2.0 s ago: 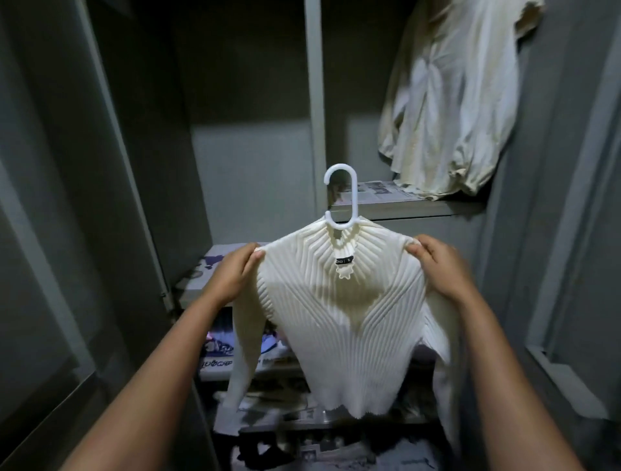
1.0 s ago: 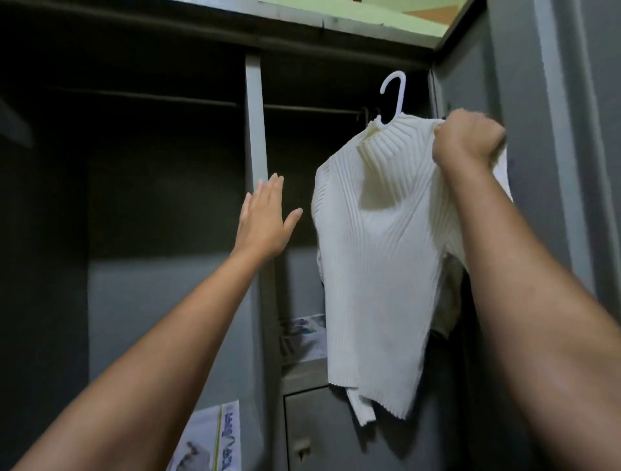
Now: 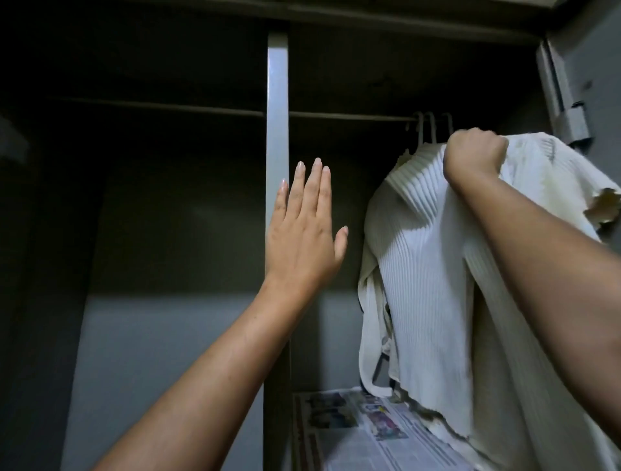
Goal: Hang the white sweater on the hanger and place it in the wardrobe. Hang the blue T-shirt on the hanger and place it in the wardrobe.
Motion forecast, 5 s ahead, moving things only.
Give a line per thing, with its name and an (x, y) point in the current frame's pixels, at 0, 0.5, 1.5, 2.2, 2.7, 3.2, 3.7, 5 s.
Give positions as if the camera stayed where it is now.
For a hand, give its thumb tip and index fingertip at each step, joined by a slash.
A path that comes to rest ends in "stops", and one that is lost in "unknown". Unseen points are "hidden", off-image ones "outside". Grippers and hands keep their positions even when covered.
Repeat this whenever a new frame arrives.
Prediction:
white ribbed sweater: (432, 291) (411, 293) (430, 306) (430, 306) (430, 306) hidden hidden hidden
left hand: (344, 220)/(320, 165) (331, 342)/(304, 281) outside/(334, 436) unknown
right hand: (464, 158)/(467, 148) (536, 463)/outside outside unknown

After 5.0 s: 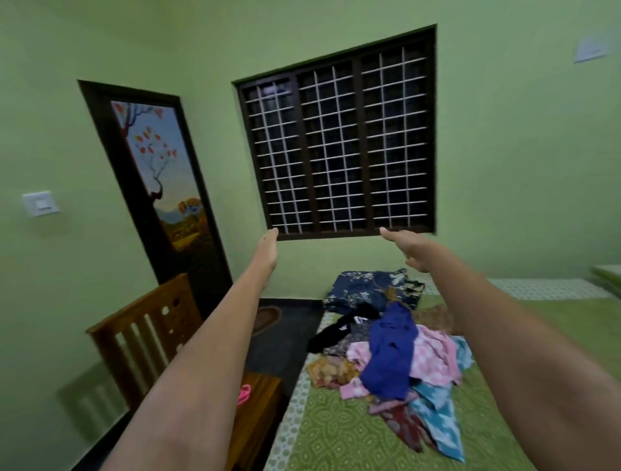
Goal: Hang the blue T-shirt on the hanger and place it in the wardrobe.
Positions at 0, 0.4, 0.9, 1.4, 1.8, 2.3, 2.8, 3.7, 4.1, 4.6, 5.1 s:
blue Cambridge T-shirt: (390, 350) (390, 350) (390, 350) (390, 350) (393, 337) (386, 338) (370, 359) (355, 343) (355, 380) (335, 405) (348, 393)
left hand: (274, 230)/(277, 234) (310, 218)/(309, 219) (350, 284)/(354, 297) (385, 347)/(380, 346) (388, 357)/(387, 359) (384, 338)/(379, 342) (360, 333)/(358, 338) (347, 290)/(346, 297) (325, 294)/(313, 301) (274, 304)/(276, 304) (291, 295)/(292, 307)
right hand: (378, 227)/(393, 234) (392, 221)/(405, 229) (402, 303)/(402, 307) (405, 359)/(406, 360) (394, 347)/(404, 340) (381, 355)/(379, 351) (377, 318)/(376, 315) (350, 283)/(346, 283) (380, 297)/(376, 293) (398, 370)/(401, 356) (403, 308)/(402, 316)

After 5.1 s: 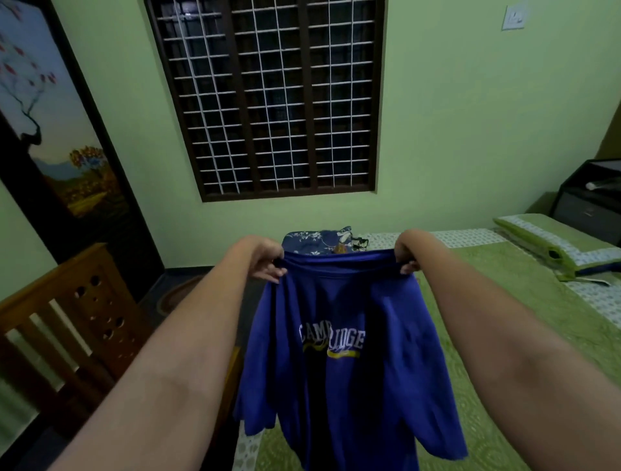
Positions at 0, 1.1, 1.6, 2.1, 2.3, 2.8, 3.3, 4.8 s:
blue Cambridge T-shirt: (344, 354) (372, 382) (372, 382) (372, 382) (372, 382) (372, 382) (361, 417) (359, 341)
pink plastic hanger: (165, 389) (165, 389) (165, 389) (164, 388) (192, 365) (342, 330) (383, 340) (407, 261)
left hand: (279, 258)/(283, 272) (173, 325)/(175, 337) unknown
right hand: (403, 262)/(406, 270) (244, 314)/(245, 316) unknown

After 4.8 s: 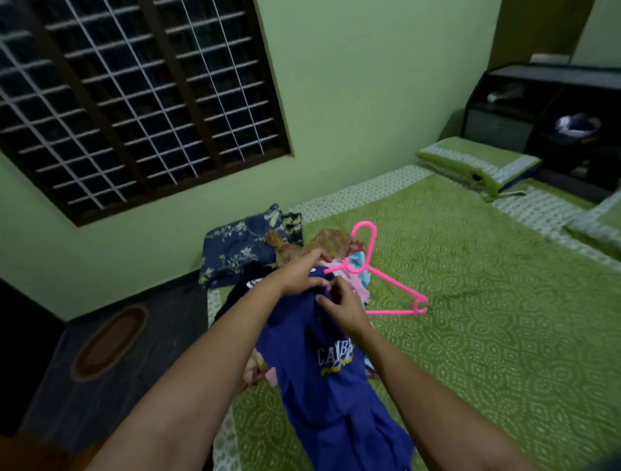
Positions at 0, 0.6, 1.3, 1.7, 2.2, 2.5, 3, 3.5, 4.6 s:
blue Cambridge T-shirt: (325, 369) (315, 372) (351, 377) (366, 360) (481, 361) (595, 374) outside outside hidden
pink plastic hanger: (361, 284) (378, 358) (429, 385) (417, 329) (534, 319) outside hidden hidden hidden
left hand: (326, 284)/(327, 265) (349, 307)/(343, 294) (388, 307)/(367, 310) (373, 287)/(371, 286) (466, 280)/(467, 270) outside outside unknown
right hand: (317, 298)/(325, 293) (307, 333)/(321, 343) (358, 333)/(368, 348) (524, 441)/(506, 410) outside outside unknown

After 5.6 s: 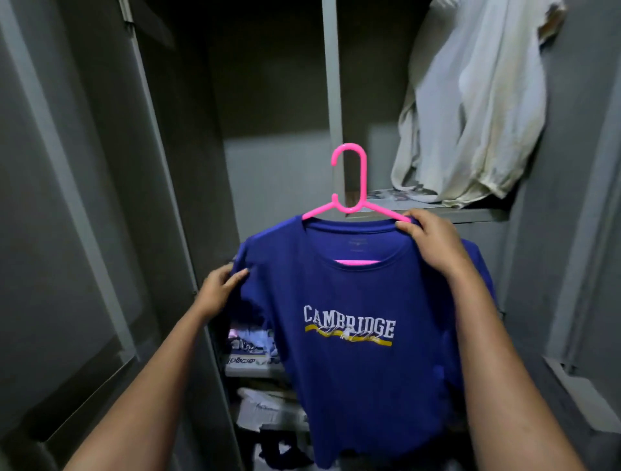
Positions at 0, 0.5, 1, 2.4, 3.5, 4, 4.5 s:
blue Cambridge T-shirt: (354, 335) (363, 354) (390, 303) (438, 114) (452, 115) (450, 111) (432, 104)
pink plastic hanger: (353, 212) (349, 219) (398, 149) outside (405, 10) stops
left hand: (245, 268)/(245, 269) (331, 220)/(325, 225) (353, 162)/(344, 151) (368, 58)/(346, 18) (354, 149)/(342, 116) (357, 150)/(343, 118) (363, 152)/(345, 118)
right hand: (400, 222)/(401, 226) (396, 227)/(402, 229) (507, 153)/(525, 166) outside (386, 178)/(392, 176) (375, 191)/(389, 193) (389, 189)/(396, 184)

